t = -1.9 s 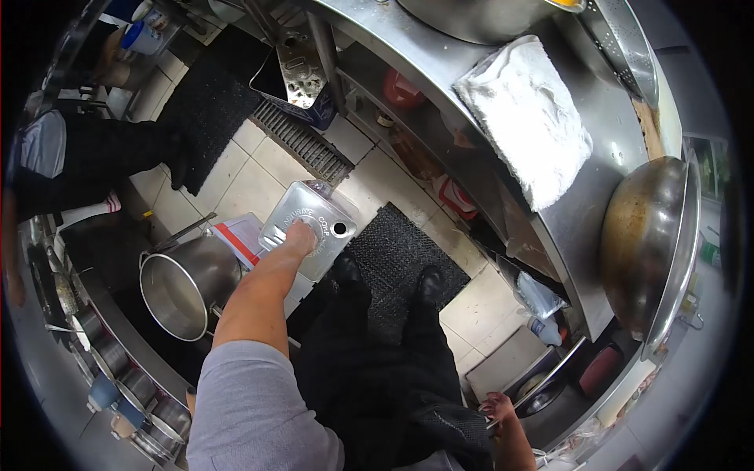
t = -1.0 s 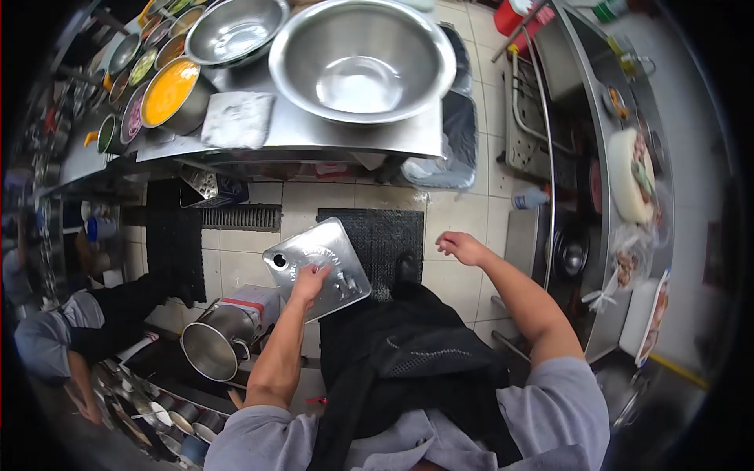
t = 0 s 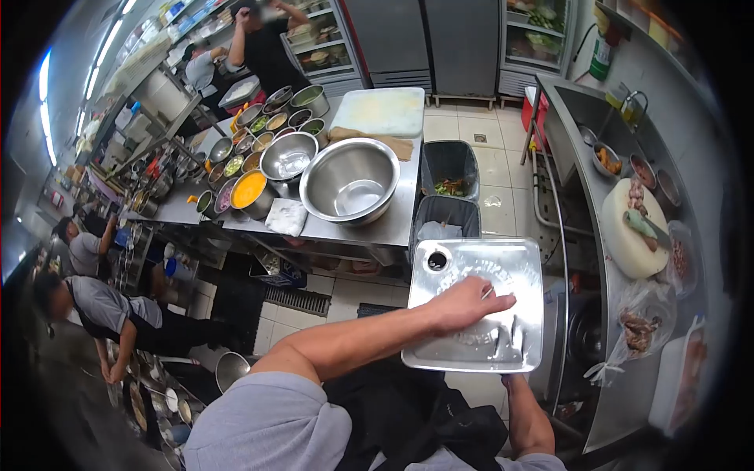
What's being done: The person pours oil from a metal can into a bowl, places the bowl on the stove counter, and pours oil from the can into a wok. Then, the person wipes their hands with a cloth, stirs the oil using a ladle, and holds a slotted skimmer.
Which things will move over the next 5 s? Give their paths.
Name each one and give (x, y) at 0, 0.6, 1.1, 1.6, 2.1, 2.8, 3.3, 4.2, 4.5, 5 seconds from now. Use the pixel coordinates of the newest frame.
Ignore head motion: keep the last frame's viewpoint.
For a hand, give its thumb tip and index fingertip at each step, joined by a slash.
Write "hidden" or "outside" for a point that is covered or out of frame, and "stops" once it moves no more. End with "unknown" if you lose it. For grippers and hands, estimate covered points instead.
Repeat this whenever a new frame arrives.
square metal oil can: (474, 305) (454, 212) (440, 193) (437, 187) (431, 185) (434, 192) (431, 193) (427, 188) stops
left hand: (512, 298)/(483, 307) (427, 150)/(423, 177) (393, 122)/(393, 147) (385, 116)/(390, 141) (375, 111)/(378, 138) (373, 113)/(377, 140) (366, 112)/(373, 139) (360, 114)/(355, 138) (355, 112)/(352, 135) (352, 111)/(351, 136)
right hand: (516, 330)/(511, 319) (526, 251)/(526, 250) (531, 240)/(532, 241) (532, 237)/(529, 246) (535, 230)/(535, 235) (546, 242)/(545, 248) (554, 241)/(551, 251) (561, 230)/(562, 240) (563, 220)/(565, 231) (563, 221)/(565, 232)

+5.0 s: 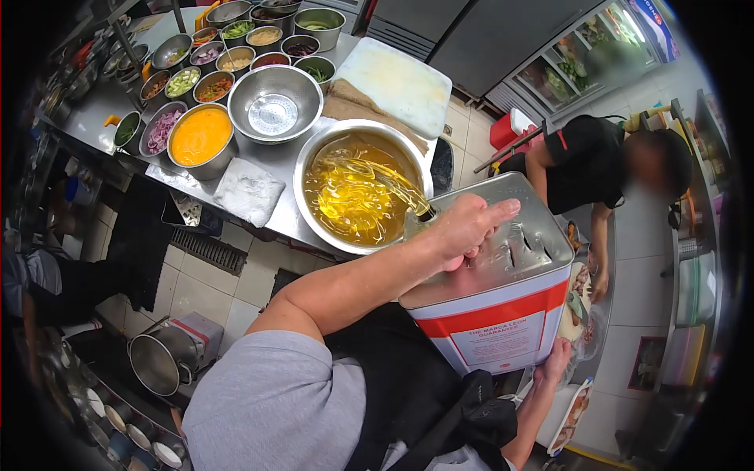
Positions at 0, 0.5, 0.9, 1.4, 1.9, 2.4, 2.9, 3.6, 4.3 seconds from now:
square metal oil can: (488, 272) (488, 271) (488, 269) (488, 268) (488, 266) (488, 267) (488, 267) (442, 303) (297, 347)
left hand: (516, 200)/(488, 224) (515, 196)/(488, 221) (512, 192)/(487, 216) (511, 190)/(497, 213) (510, 188)/(497, 212) (511, 188)/(497, 212) (517, 196)/(498, 219) (524, 334)/(500, 337) (316, 344)/(307, 354)

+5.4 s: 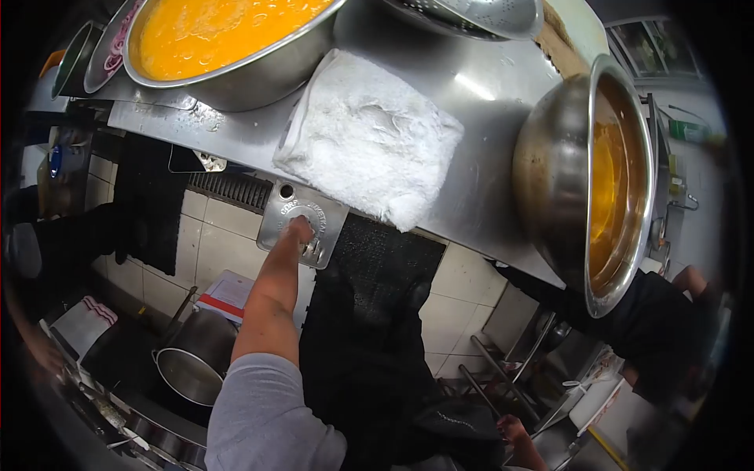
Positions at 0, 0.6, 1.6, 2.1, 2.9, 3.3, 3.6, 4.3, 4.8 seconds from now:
large steel mixing bowl: (586, 185) (586, 185) (599, 169) (597, 169) (597, 169) (597, 169) (596, 177) (600, 239) outside
left hand: (310, 228)/(305, 221) (402, 318)/(402, 305) (567, 343)/(546, 323) (329, 441)/(314, 449) (275, 400)/(262, 391) (543, 404)/(533, 356) (607, 271)/(598, 232) (524, 434)/(510, 434) outside
right hand: (500, 423)/(499, 420) (641, 280)/(637, 280) (652, 224)/(650, 205) (651, 218)/(641, 205) (652, 296)/(649, 285) (669, 262)/(667, 230) (657, 218)/(653, 205) (678, 248)/(684, 220) unknown

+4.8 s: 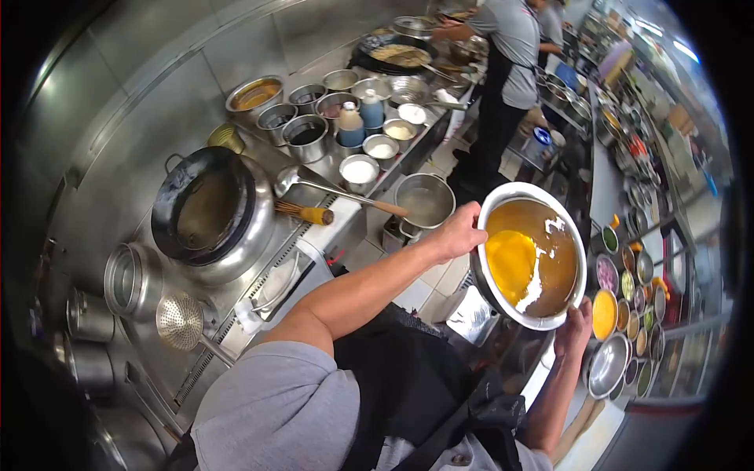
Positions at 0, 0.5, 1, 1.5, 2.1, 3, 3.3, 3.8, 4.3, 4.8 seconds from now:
large steel mixing bowl: (530, 256) (366, 99) (301, 41) (299, 37) (306, 57) (305, 64) (304, 64) (301, 63) stops
left hand: (486, 233)/(486, 222) (314, 96)/(314, 90) (264, 44)/(260, 44) (272, 45)/(268, 44) (281, 65)/(280, 64) (281, 72)/(274, 76) (251, 76)/(249, 81) (254, 109)/(253, 115) (256, 107)/(256, 108) (247, 109)/(248, 109)
right hand: (571, 302)/(577, 293) (429, 102)/(427, 98) (344, 33)/(345, 30) (329, 29)/(331, 27) (331, 52)/(333, 50) (332, 61)/(335, 60) (317, 75)/(318, 74) (312, 72)/(315, 69) (312, 67)/(316, 64) (311, 67)/(320, 64)

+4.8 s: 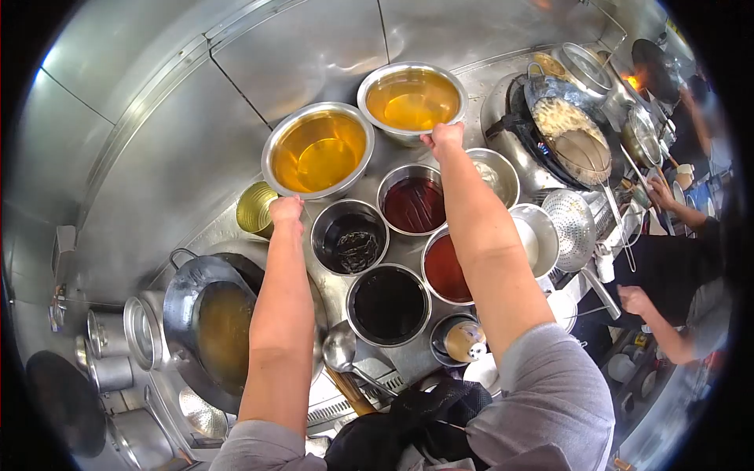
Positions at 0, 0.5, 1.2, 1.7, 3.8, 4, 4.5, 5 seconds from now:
left hand: (298, 191)/(298, 192) (286, 194)/(288, 194) (286, 195)/(286, 200) (317, 289)/(304, 274) (356, 430)/(358, 423) (344, 446)/(347, 441) outside (480, 464)/(482, 461)
right hand: (436, 127)/(454, 119) (440, 122)/(450, 116) (440, 124)/(451, 117) (432, 130)/(442, 121) outside outside outside outside

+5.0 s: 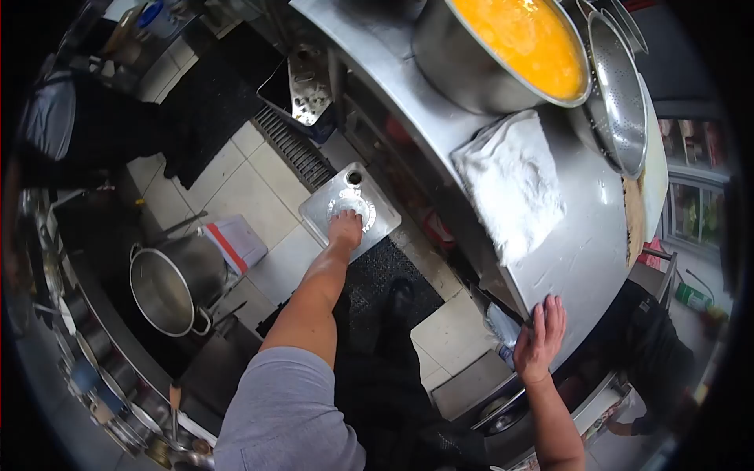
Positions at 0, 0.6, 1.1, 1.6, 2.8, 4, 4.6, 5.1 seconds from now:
square metal oil can: (350, 212) (340, 231) (297, 290) (227, 407) outside outside outside outside
left hand: (356, 224)/(356, 216) (351, 238)/(342, 233) (304, 297)/(297, 300) unknown
right hand: (532, 323)/(539, 302) (535, 324)/(540, 305) (513, 355)/(514, 339) (276, 356)/(282, 350) outside unknown

